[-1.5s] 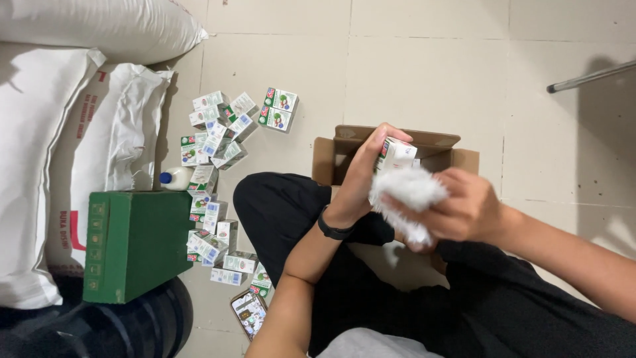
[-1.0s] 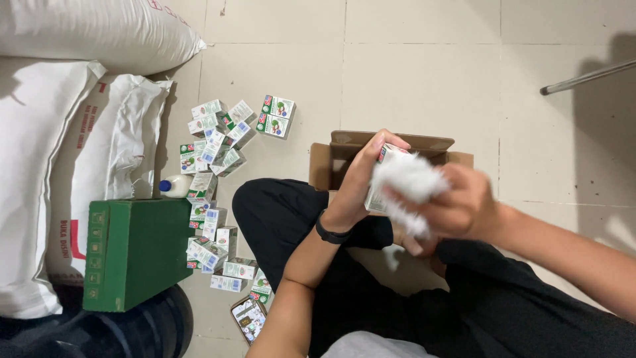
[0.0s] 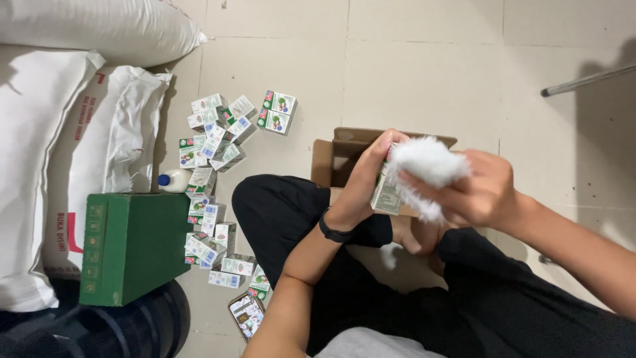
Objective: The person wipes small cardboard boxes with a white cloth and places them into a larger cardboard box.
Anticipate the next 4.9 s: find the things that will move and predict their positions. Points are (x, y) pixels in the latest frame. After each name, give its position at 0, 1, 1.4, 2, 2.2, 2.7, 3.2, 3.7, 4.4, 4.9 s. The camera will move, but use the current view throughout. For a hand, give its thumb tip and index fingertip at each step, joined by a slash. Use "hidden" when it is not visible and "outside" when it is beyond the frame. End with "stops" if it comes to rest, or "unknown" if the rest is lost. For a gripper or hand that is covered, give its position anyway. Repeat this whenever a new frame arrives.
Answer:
small white and green carton: (389, 187) (394, 175) (392, 178) (396, 166) (396, 165) (386, 188) (395, 159) (393, 171) (394, 158) (397, 162)
fluffy white cloth: (424, 170) (418, 178) (420, 174) (405, 204) (415, 185) (418, 171) (405, 194) (434, 204) (408, 182) (406, 192)
left hand: (390, 136)/(410, 151) (386, 131)/(415, 143) (385, 131)/(414, 142) (382, 129)/(411, 138) (387, 130)/(416, 141) (387, 134)/(413, 142) stops
right hand: (417, 193)/(406, 179) (413, 211)/(404, 200) (414, 205)/(409, 193) (408, 221)/(397, 212) (416, 209)/(405, 200) (415, 198)/(398, 189) (405, 216)/(396, 206) (429, 221)/(416, 210) (411, 212)/(401, 199) (414, 218)/(406, 210)

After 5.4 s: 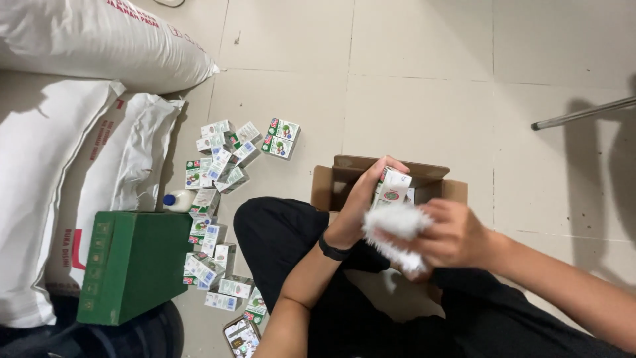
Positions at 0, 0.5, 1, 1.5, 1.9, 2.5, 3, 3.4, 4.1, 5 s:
small white and green carton: (392, 189) (383, 204) (389, 187) (390, 182) (383, 202) (383, 199) (385, 211) (392, 184) (388, 189) (388, 198)
fluffy white cloth: (396, 229) (410, 205) (392, 227) (399, 210) (408, 203) (406, 202) (414, 193) (403, 210) (395, 233) (436, 192)
left hand: (382, 161)/(409, 172) (384, 162)/(408, 171) (378, 159)/(404, 167) (375, 158)/(402, 169) (377, 159)/(404, 170) (376, 159)/(404, 169) (386, 164)/(409, 175) (380, 161)/(407, 172) (373, 154)/(399, 161) (380, 161)/(405, 169)
right hand: (404, 249)/(390, 236) (406, 233)/(399, 223) (397, 241)/(384, 233) (398, 236)/(395, 230) (407, 231)/(407, 225) (415, 243)/(394, 224) (418, 219)/(407, 205) (408, 234)/(398, 220) (405, 250)/(387, 240) (437, 222)/(427, 208)

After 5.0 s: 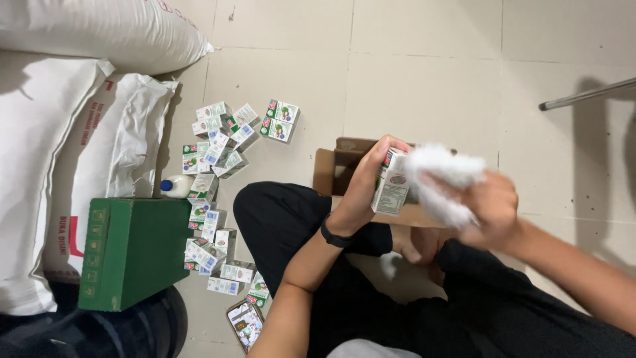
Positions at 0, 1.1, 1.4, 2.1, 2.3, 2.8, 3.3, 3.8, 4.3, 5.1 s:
small white and green carton: (393, 183) (390, 171) (387, 181) (386, 173) (383, 167) (385, 169) (378, 167) (384, 164) (377, 170) (375, 163)
fluffy white cloth: (442, 176) (406, 189) (408, 184) (405, 186) (404, 192) (409, 186) (397, 211) (405, 194) (410, 191) (402, 203)
left hand: (385, 143)/(411, 152) (376, 141)/(405, 150) (377, 139)/(405, 148) (369, 142)/(395, 148) (363, 138)/(388, 143) (362, 139)/(388, 144) (354, 140)/(379, 141) (355, 139)/(381, 142) (353, 139)/(379, 140) (352, 135)/(376, 137)
right hand: (443, 208)/(433, 193) (406, 219)/(398, 204) (404, 214)/(396, 199) (399, 218)/(390, 199) (407, 220)/(392, 202) (406, 214)/(390, 198) (400, 230)/(390, 217) (407, 219)/(394, 207) (410, 223)/(394, 205) (401, 225)/(389, 212)

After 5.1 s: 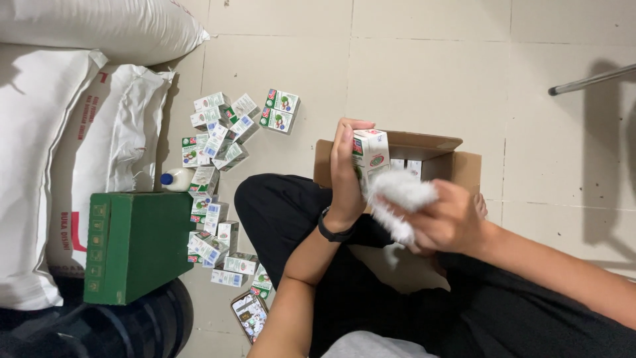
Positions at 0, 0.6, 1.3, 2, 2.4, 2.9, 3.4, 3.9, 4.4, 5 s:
small white and green carton: (372, 156) (387, 159) (378, 166) (383, 161) (383, 157) (384, 156) (385, 188) (383, 158) (384, 178) (389, 190)
fluffy white cloth: (399, 197) (409, 186) (393, 215) (401, 202) (401, 198) (408, 194) (411, 173) (403, 193) (408, 177) (413, 155)
left hand: (347, 128)/(372, 129) (361, 135)/(390, 139) (353, 132)/(382, 133) (363, 130)/(391, 134) (361, 129)/(389, 132) (359, 128)/(385, 133) (372, 134)/(399, 141) (362, 131)/(388, 136) (367, 133)/(396, 138) (379, 135)/(402, 140)
right hand: (398, 219)/(387, 205) (406, 218)/(394, 200) (394, 229)/(391, 225) (409, 225)/(395, 211) (405, 218)/(389, 205) (409, 225)/(398, 203) (407, 202)/(403, 192) (410, 216)/(396, 205) (409, 208)/(404, 200) (415, 181)/(403, 172)

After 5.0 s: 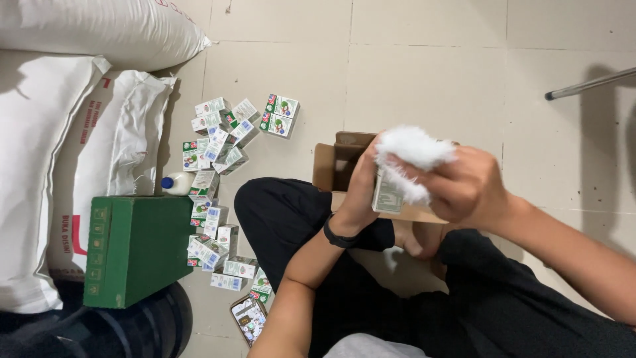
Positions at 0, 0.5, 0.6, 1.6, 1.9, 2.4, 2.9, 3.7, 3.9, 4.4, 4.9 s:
small white and green carton: (390, 191) (385, 165) (385, 186) (373, 158) (380, 159) (358, 150) (392, 141) (388, 139) (380, 141) (383, 141) (388, 141)
fluffy white cloth: (412, 156) (406, 179) (410, 171) (393, 205) (391, 204) (412, 179) (404, 177) (393, 173) (405, 163) (391, 180) (390, 178)
left hand: (378, 137)/(402, 141) (368, 133)/(398, 138) (373, 134)/(403, 141) (349, 128)/(377, 128) (354, 128)/(383, 129) (346, 126)/(361, 129) (367, 122)/(397, 125) (359, 126)/(407, 117) (357, 125)/(399, 118) (358, 127)/(402, 124) (361, 126)/(403, 124)
right hand: (414, 182)/(402, 173) (400, 190)/(401, 192) (405, 189)/(404, 189) (402, 222)/(391, 215) (405, 224)/(386, 218) (413, 203)/(400, 189) (412, 195)/(398, 190) (398, 191)/(389, 187) (407, 183)/(398, 180) (400, 194)/(388, 191) (397, 192)/(382, 191)

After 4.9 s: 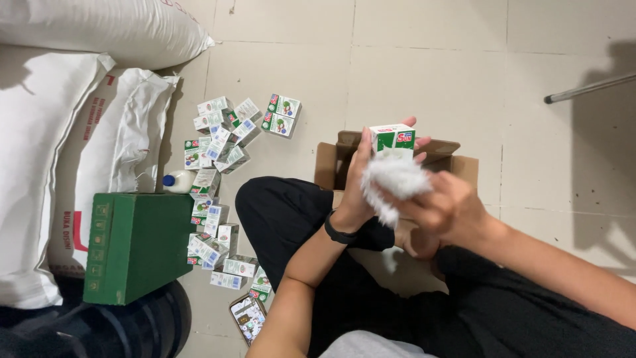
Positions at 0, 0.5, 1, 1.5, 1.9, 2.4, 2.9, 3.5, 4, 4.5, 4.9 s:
small white and green carton: (393, 145) (398, 139) (388, 160) (386, 152) (386, 152) (390, 145) (399, 142) (388, 160) (383, 143) (386, 143) (388, 143)
fluffy white cloth: (394, 182) (409, 165) (425, 149) (417, 160) (416, 161) (396, 182) (402, 174) (425, 150) (407, 166) (393, 182) (397, 181)
left hand: (366, 130)/(408, 128) (366, 129)/(411, 119) (369, 135)/(405, 123) (366, 133)/(406, 121) (368, 135)/(407, 123) (361, 134)/(403, 117) (372, 134)/(416, 124) (376, 139)/(403, 135) (359, 128)/(401, 117) (356, 130)/(401, 116) (357, 134)/(403, 118)
right hand: (401, 196)/(385, 194) (408, 181)/(398, 181) (419, 171)/(412, 171) (418, 182)/(406, 177) (416, 187)/(398, 175) (398, 193)/(387, 188) (408, 190)/(388, 180) (413, 169)/(406, 162) (407, 182)/(396, 175) (394, 194)/(385, 190) (402, 189)/(385, 183)

